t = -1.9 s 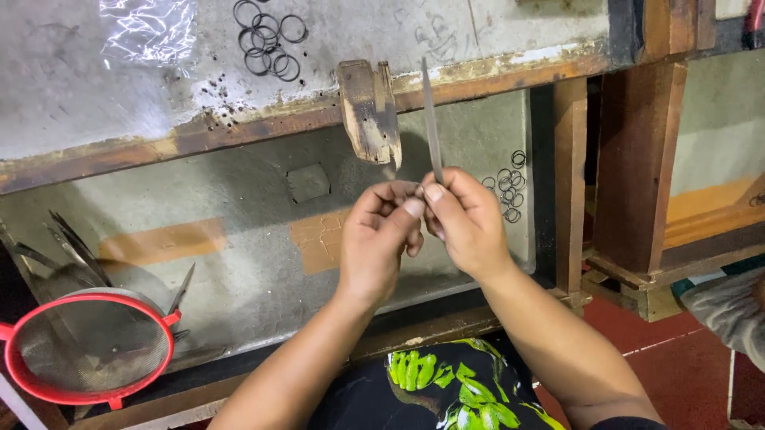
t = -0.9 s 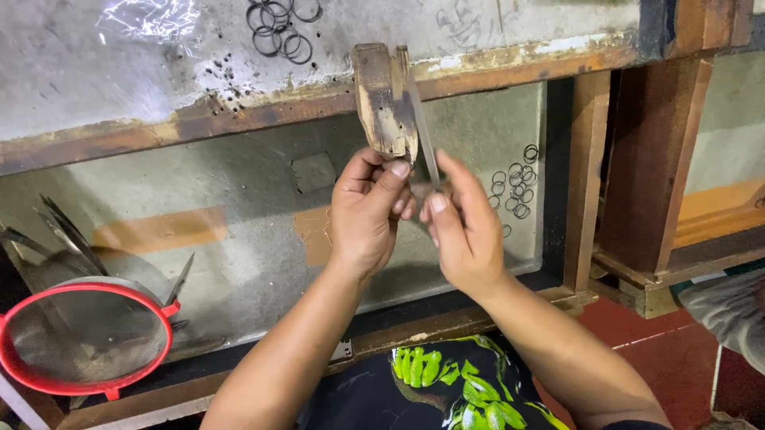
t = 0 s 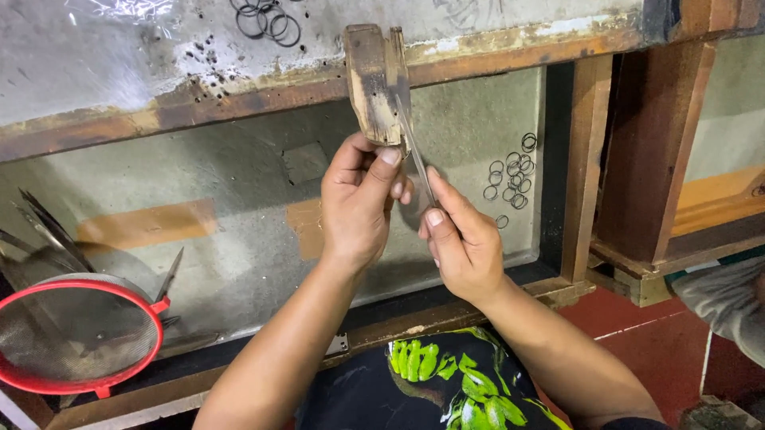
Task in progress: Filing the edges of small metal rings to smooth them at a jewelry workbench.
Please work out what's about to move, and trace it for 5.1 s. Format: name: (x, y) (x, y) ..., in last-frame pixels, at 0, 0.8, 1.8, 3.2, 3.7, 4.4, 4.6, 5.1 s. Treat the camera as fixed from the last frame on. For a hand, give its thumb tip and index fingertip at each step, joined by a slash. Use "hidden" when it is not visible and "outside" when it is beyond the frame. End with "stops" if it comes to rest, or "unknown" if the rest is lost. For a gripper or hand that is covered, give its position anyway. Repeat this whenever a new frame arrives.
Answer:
metal hand file: (415, 153) (420, 158) (390, 107) (400, 131) (414, 149) (392, 120) (453, 185) (526, 209)
small metal ring: (398, 147) (401, 145) (403, 148) (401, 147) (402, 147) (401, 148) (411, 153) (474, 256)
left hand: (394, 150)/(393, 142) (400, 156)/(391, 141) (402, 152)/(390, 135) (401, 153)/(388, 127) (402, 155)/(389, 128) (402, 154)/(389, 127) (405, 161)/(393, 140) (467, 262)/(469, 230)
right hand: (437, 215)/(432, 175) (453, 216)/(440, 179) (427, 169)/(407, 132) (438, 191)/(419, 154) (453, 214)/(435, 180) (431, 178)/(410, 141) (478, 233)/(466, 198) (484, 268)/(484, 257)

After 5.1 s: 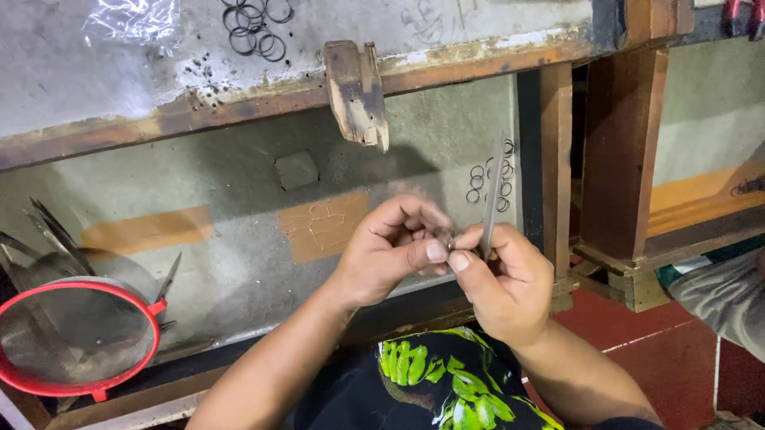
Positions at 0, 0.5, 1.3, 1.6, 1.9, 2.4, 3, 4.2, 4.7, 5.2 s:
metal hand file: (493, 197) (485, 220) (464, 192) (459, 190) (437, 132) (398, 84) (441, 105) (472, 175) (482, 215) (459, 256)
small metal ring: (448, 244) (447, 253) (437, 231) (434, 229) (422, 197) (388, 157) hidden (444, 206) (442, 233) (436, 239)
left hand: (442, 249)/(444, 221) (440, 258)/(442, 229) (429, 236)/(438, 222) (426, 234)/(435, 220) (418, 206)/(409, 186) (387, 166)/(369, 151) (345, 144)/(344, 137) (443, 206)/(440, 188) (443, 227)/(457, 209) (425, 237)/(446, 197)
right hand: (458, 254)/(458, 244) (454, 264)/(458, 257) (434, 237)/(438, 235) (436, 235)/(437, 233) (433, 205)/(425, 208) (405, 163)/(393, 165) (433, 162)/(422, 154) (454, 223)/(457, 207) (451, 244)/(458, 237) (441, 247)/(445, 243)

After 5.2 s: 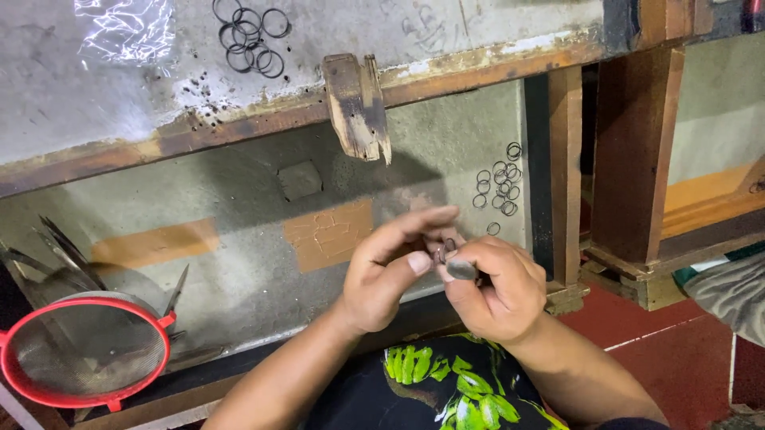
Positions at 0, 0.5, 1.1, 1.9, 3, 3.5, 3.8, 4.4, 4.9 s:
metal hand file: (464, 270) (458, 236) (454, 251) (421, 117) (399, 97) (396, 163) (401, 171) stops
small metal ring: (440, 253) (433, 246) (429, 242) (407, 181) (384, 162) stops
left hand: (428, 253)/(449, 211) (418, 247)/(432, 247) (418, 240)/(437, 243) (404, 193)/(396, 184) (381, 167)/(373, 156) (384, 169)/(378, 155) (383, 172)/(377, 157) (386, 170)/(376, 160) (393, 169)/(379, 152)
right hand: (445, 261)/(449, 257) (440, 258)/(457, 252) (432, 257)/(448, 246) (424, 190)/(411, 186) (393, 164)/(398, 159) (430, 220)/(418, 180) (430, 224)/(419, 189) stops

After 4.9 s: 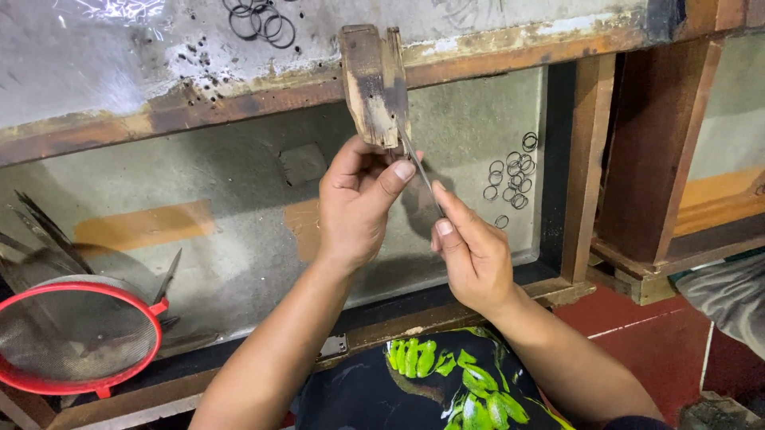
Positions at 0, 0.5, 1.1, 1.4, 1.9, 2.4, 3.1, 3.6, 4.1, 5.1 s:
metal hand file: (420, 167) (420, 166) (423, 169) (423, 167) (424, 169) (427, 175) (422, 167) (414, 151) (410, 141) (422, 162)
left hand: (412, 162)/(396, 142) (410, 158)/(403, 155) (410, 156)/(405, 155) (404, 157)/(402, 157) (405, 157)/(401, 144) (406, 149)/(411, 140) (404, 144)/(400, 144) (406, 141)/(402, 145) (407, 138)/(403, 137) (406, 137)/(404, 139)

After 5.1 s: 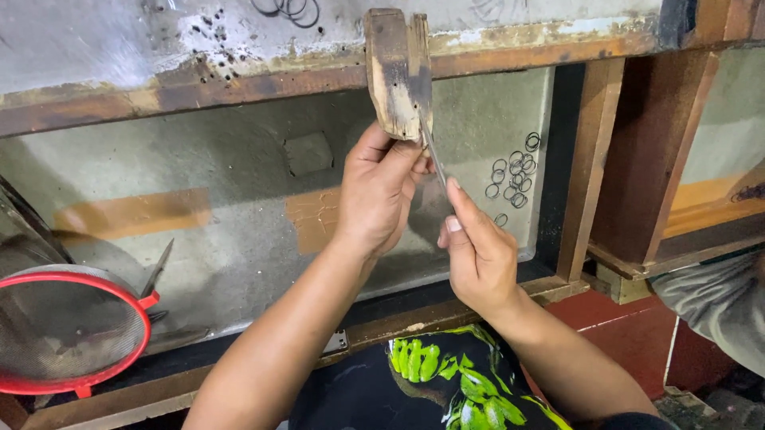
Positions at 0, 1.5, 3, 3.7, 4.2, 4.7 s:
metal hand file: (434, 158) (418, 111) (541, 189) (548, 225) (524, 220) (566, 1)
small metal ring: (421, 141) (421, 143) (476, 229) (498, 266) (492, 240) (479, 236)
left hand: (421, 132)/(420, 133) (417, 129)/(421, 143) (472, 218)/(482, 203) (488, 253)/(499, 241) (484, 235)/(489, 230) (478, 227)/(480, 222)
right hand: (458, 222)/(452, 186) (444, 188)/(438, 147) (503, 246)/(507, 211) (498, 266)/(494, 258) (510, 248)/(499, 236) (546, 82)/(557, 78)

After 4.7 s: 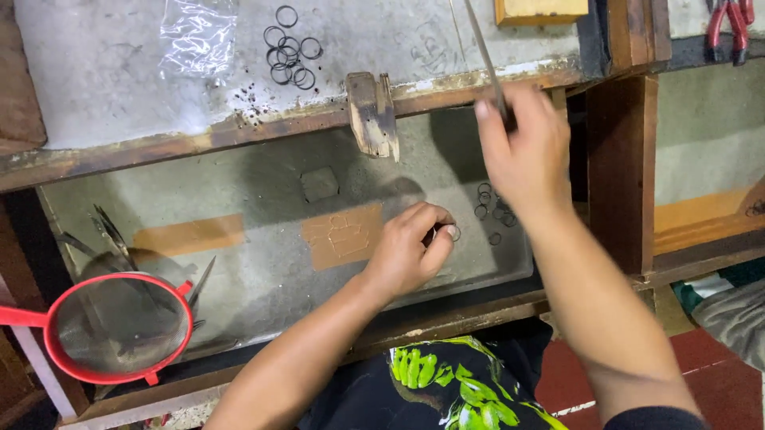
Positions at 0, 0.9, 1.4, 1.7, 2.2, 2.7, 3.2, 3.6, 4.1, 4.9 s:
metal hand file: (483, 50) (476, 5) (45, 152) outside outside outside outside (51, 121) (481, 152) (473, 190)
thin metal wire: (457, 30) hidden hidden hidden hidden outside outside hidden hidden hidden
left hand: (450, 225)/(452, 222) (447, 228)/(448, 226) (464, 236)/(451, 233) (455, 227)/(442, 232) (453, 230)/(447, 225) (463, 300)/(459, 293) (462, 298)/(451, 292) (460, 303)/(456, 292) (446, 227)/(453, 220) (433, 218)/(446, 212)
right hand: (482, 105)/(491, 102) (463, 30)/(469, 45) (114, 203)/(151, 208) (59, 289)/(105, 288) (20, 330)/(65, 328) outside/(37, 184) outside (167, 169)/(219, 163) (473, 203)/(466, 202) (445, 229)/(441, 232)

